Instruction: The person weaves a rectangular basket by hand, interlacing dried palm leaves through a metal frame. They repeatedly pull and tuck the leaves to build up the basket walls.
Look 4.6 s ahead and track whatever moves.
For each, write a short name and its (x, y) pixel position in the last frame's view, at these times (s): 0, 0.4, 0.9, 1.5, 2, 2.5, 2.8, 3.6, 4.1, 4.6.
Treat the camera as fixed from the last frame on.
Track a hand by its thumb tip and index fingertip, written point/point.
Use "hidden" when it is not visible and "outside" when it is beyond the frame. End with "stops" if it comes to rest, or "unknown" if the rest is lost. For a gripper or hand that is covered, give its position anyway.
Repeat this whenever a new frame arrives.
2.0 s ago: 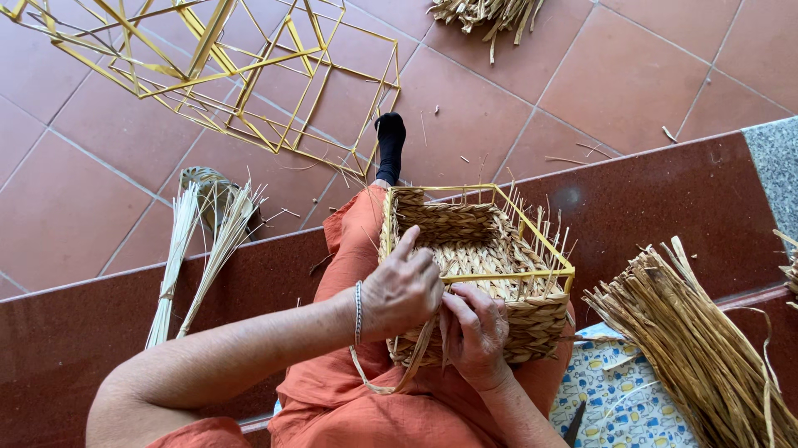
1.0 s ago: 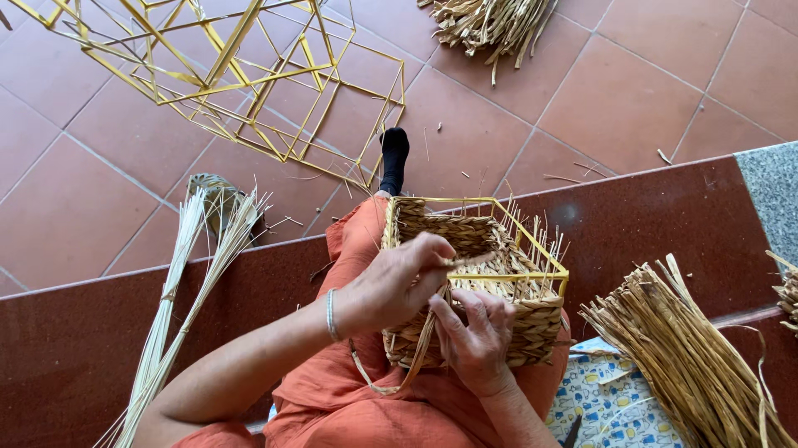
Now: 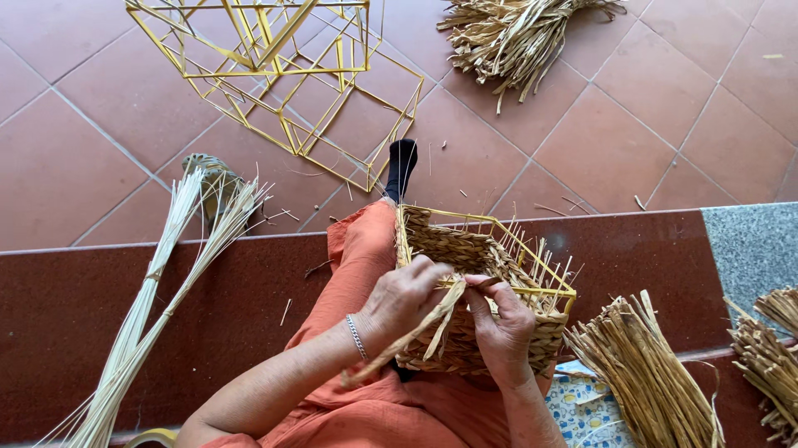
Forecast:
long dried palm leaf strip: (405, 339) (365, 295) (324, 307) (353, 307) (366, 309) (358, 310) (358, 310) (368, 327) (376, 334) (372, 334)
left hand: (444, 294)/(448, 274) (439, 333)/(454, 309) (418, 309)/(424, 293) (419, 299)/(400, 293) (425, 301)/(424, 274) (423, 313)/(436, 295) (424, 313)/(429, 287) (440, 288)/(449, 290) (434, 297)/(441, 299) (429, 283)/(428, 278)
right hand: (465, 291)/(468, 277) (450, 289)/(452, 280) (450, 289)/(459, 287) (466, 285)/(486, 271) (448, 314)/(446, 302) (442, 293)/(445, 285) (441, 307)/(442, 290) (432, 319)/(443, 293) (437, 326)/(443, 301) (453, 316)/(477, 278)

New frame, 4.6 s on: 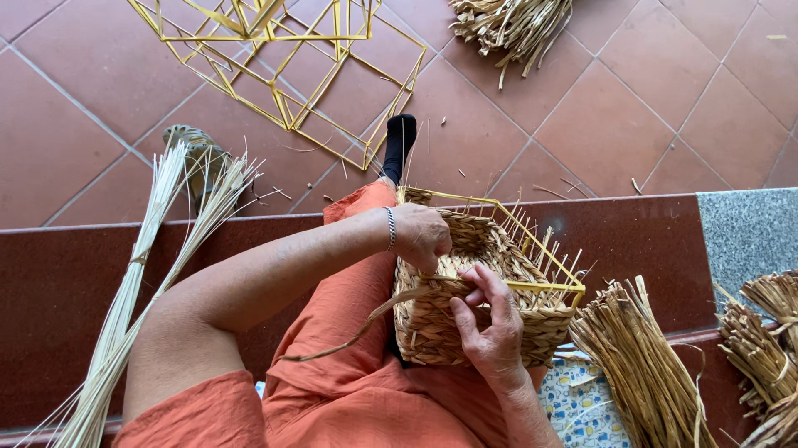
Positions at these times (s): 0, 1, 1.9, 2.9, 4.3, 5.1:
long dried palm leaf strip: (370, 321) (378, 321) (401, 314) (386, 333) (382, 336) (382, 348)
left hand: (428, 267)/(427, 262) (445, 251)/(442, 249) (420, 278)/(418, 271) (411, 292)/(414, 289) (395, 294)/(394, 294) (405, 305)/(404, 302)
right hand: (453, 303)/(479, 266) (469, 307)/(482, 276) (443, 259)/(439, 256) (423, 288)/(426, 294) (427, 291)/(429, 292) (419, 305)/(422, 308)

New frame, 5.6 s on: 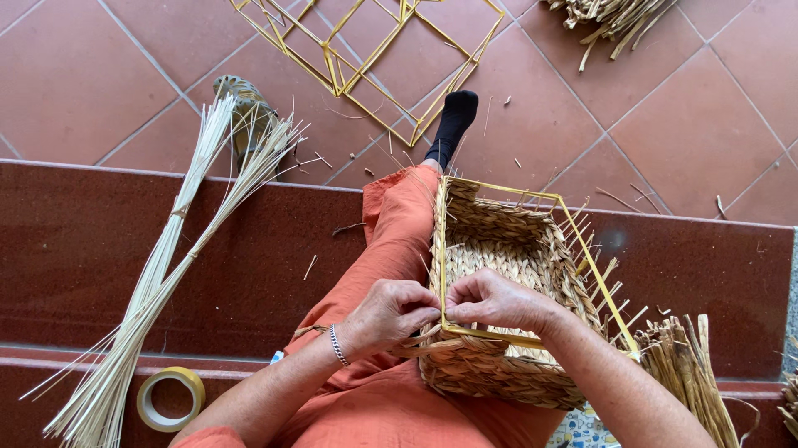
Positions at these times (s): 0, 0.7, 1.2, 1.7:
long dried palm leaf strip: (401, 350) (399, 352) (323, 331) (423, 333)
left hand: (435, 314)/(438, 305) (438, 318)/(438, 310) (433, 315)/(429, 311) (427, 316)/(420, 311)
right hand: (449, 316)/(451, 319) (448, 320)/(453, 325) (453, 308)/(449, 312) (500, 339)/(505, 322)

